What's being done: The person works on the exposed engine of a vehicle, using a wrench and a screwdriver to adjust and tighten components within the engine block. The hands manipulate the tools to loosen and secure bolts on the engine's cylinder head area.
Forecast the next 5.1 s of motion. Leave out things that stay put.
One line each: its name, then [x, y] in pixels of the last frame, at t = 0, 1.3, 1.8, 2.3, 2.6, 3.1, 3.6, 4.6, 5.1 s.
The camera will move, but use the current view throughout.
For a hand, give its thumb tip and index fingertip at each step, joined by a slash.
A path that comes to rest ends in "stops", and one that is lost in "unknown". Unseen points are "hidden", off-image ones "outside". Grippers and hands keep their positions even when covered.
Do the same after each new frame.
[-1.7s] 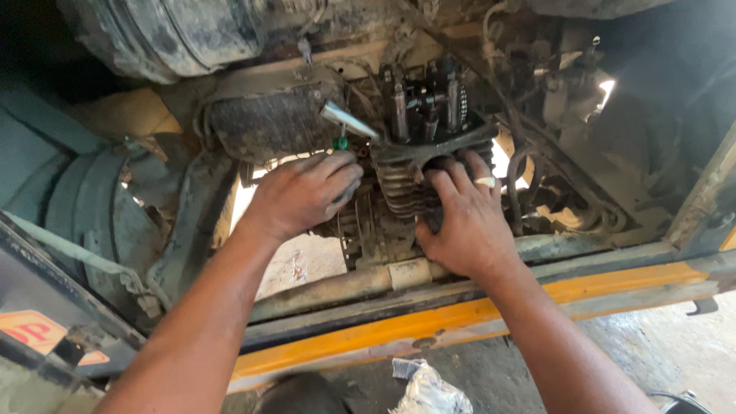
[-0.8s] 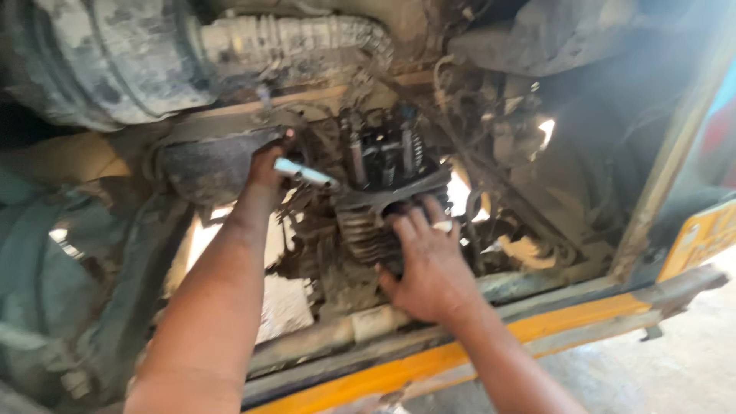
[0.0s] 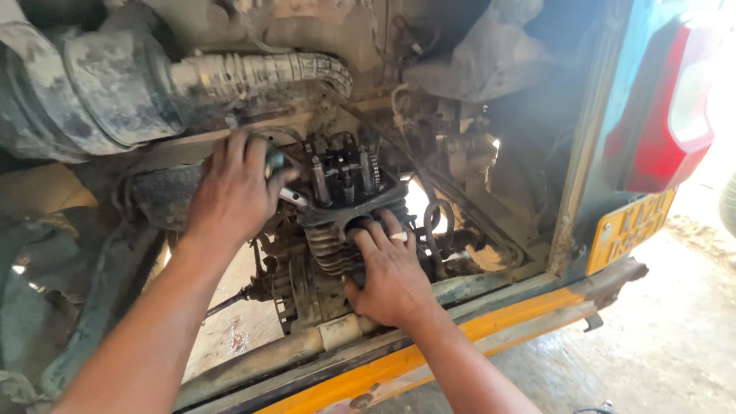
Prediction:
silver tubular box wrench: [290, 195] [259, 199] [274, 193] [271, 198] [270, 196] [276, 187] [275, 200] [274, 194] [266, 193]
green-handled screwdriver: [274, 162] [249, 207] [273, 216] [267, 177] [271, 186] [281, 209] hidden hidden [227, 218]
left hand: [301, 166]/[266, 134] [240, 217]/[246, 236] [285, 238]/[280, 199] [272, 159]/[270, 161] [255, 184]/[265, 189] [285, 219]/[281, 185] [261, 172]/[270, 178] [271, 213]/[263, 203] [244, 196]/[240, 172]
right hand: [349, 284]/[355, 235] [309, 172]/[327, 147] [307, 174]/[324, 152] [308, 171]/[324, 156] [308, 169]/[327, 156] [308, 171]/[326, 156] [309, 171]/[327, 161] [302, 169]/[323, 158] [297, 166]/[319, 155]

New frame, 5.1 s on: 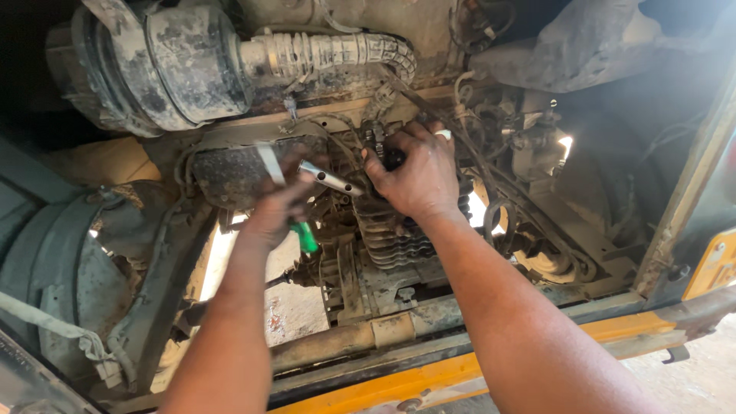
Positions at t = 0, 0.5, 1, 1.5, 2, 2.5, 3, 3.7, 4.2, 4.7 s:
green-handled screwdriver: [290, 202] [319, 199] [314, 202] [309, 202] [311, 202] [307, 199] [313, 204] [309, 206] [312, 204] [315, 202]
left hand: [308, 181]/[305, 157] [342, 169]/[333, 174] [341, 176]/[329, 180] [338, 179]/[327, 180] [342, 174]/[329, 176] [341, 172]/[329, 170] [346, 175]/[335, 179] [338, 187]/[334, 173] [344, 185]/[338, 176] [343, 178]/[338, 172]

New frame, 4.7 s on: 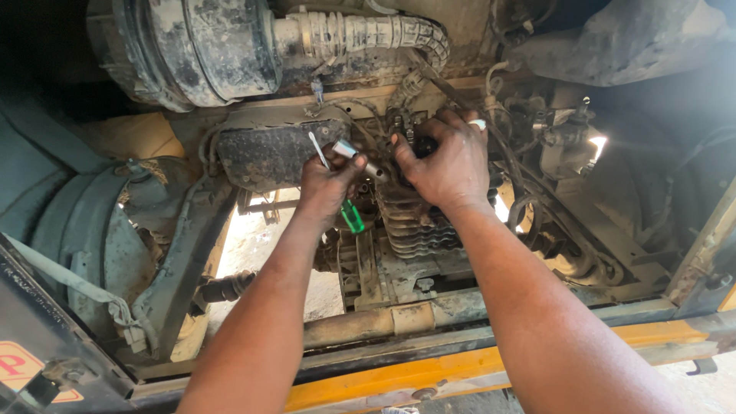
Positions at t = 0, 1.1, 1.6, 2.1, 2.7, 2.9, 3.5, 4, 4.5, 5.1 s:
green-handled screwdriver: [336, 184] [321, 184] [320, 185] [322, 186] [332, 191] [327, 189] [327, 186] [336, 191] [344, 197] [341, 194]
left hand: [366, 161]/[361, 154] [352, 154]/[344, 154] [356, 153]/[342, 141] [349, 151]/[340, 151] [355, 165]/[346, 140] [359, 156]/[348, 153] [350, 151]/[348, 149] [361, 167]/[355, 152] [370, 174]/[369, 160] [371, 165]/[363, 159]

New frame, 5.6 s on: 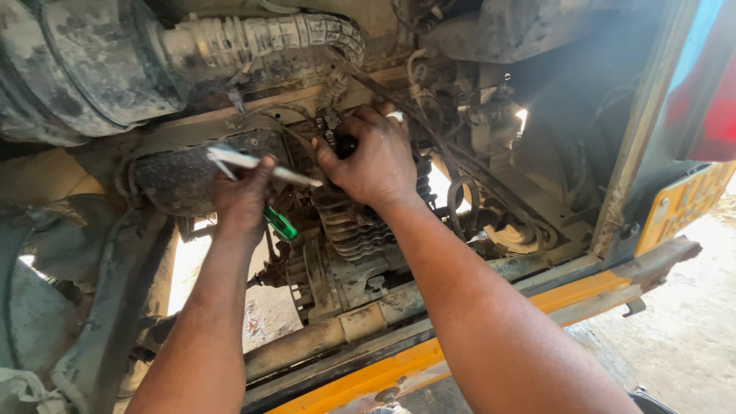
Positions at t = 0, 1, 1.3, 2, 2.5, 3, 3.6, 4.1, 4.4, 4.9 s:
silver tubular box wrench: [265, 168] [291, 198] [290, 199] [288, 203] [288, 217] [286, 216] [253, 228] [285, 224] stops
green-handled screwdriver: [253, 199] [281, 172] [278, 171] [279, 172] [285, 176] [278, 170] [252, 204] [276, 196] stops
metal bolt: hidden hidden hidden hidden hidden hidden hidden [304, 158] [312, 155] [334, 131]
left hand: [272, 158]/[265, 168] [316, 179]/[309, 167] [315, 177]/[307, 169] [318, 176]/[308, 169] [312, 180]/[310, 165] [309, 177]/[310, 163] [284, 177]/[281, 173] [303, 165]/[295, 159] [308, 170]/[296, 163] [291, 156]/[294, 158]
right hand: [319, 145]/[342, 134] [318, 145]/[343, 133] [318, 144]/[343, 133] [318, 144]/[343, 133] [317, 147]/[342, 134] [319, 146]/[343, 135] [318, 147]/[339, 135] [312, 157]/[321, 146] [316, 155]/[327, 150] [345, 117]/[334, 113]

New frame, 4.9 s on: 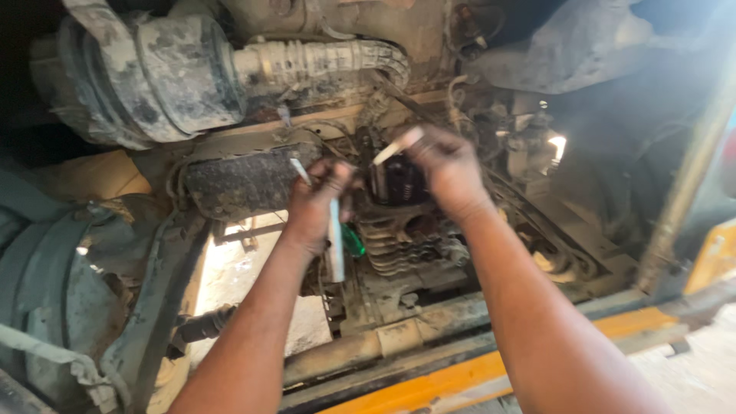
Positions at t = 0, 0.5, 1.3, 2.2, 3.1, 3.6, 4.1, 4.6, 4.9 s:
silver tubular box wrench: [335, 238] [330, 250] [510, 229] [520, 137] [515, 146] [516, 147] [509, 150] [502, 153] [503, 156]
green-handled screwdriver: [329, 210] [327, 220] [470, 204] [570, 208] [560, 208] [557, 212] [555, 210] [546, 217] [562, 210]
left hand: [344, 169]/[346, 171] [363, 198]/[353, 176] [477, 184]/[505, 100] [510, 153]/[517, 128] [493, 166]/[517, 130] [501, 159]/[516, 135] [486, 158]/[499, 146] [482, 165]/[495, 145] [487, 174]/[487, 144]
right hand: [406, 136]/[393, 131] outside [450, 262]/[457, 236] [567, 224]/[570, 234] [558, 225]/[562, 234] [556, 224]/[563, 231] [551, 225]/[559, 230] [547, 233]/[567, 225] [570, 220]/[572, 209]

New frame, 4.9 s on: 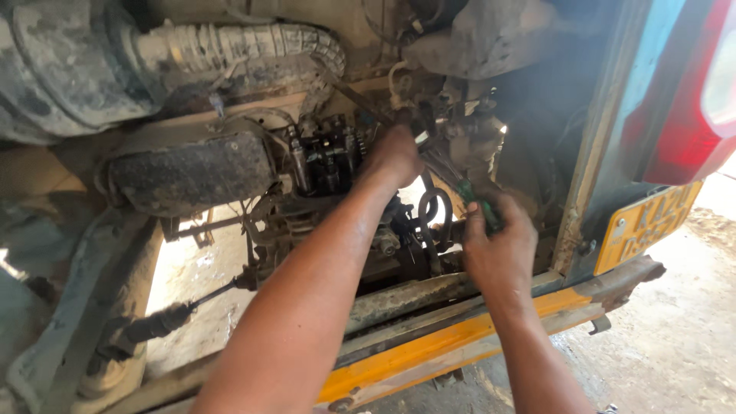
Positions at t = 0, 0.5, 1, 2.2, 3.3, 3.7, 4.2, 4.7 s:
silver tubular box wrench: [419, 139] hidden hidden hidden hidden [412, 146] [397, 156] [398, 156]
green-handled screwdriver: [466, 191] [450, 191] [437, 191] [473, 204] [482, 195] [481, 169] [336, 86] [360, 114]
left hand: [411, 157]/[412, 127] [417, 139]/[419, 126] [407, 144]/[413, 140] [427, 150]/[424, 143] [456, 112]/[433, 87] [491, 168]/[482, 146] [341, 63]/[311, 40] [356, 73]/[331, 69]
right hand: [471, 201]/[476, 190] [443, 149]/[453, 142] [443, 206]/[453, 200] [473, 218]/[493, 216] [480, 214]/[500, 203] [474, 212]/[500, 175] [410, 134]/[416, 127] [413, 136]/[406, 141]

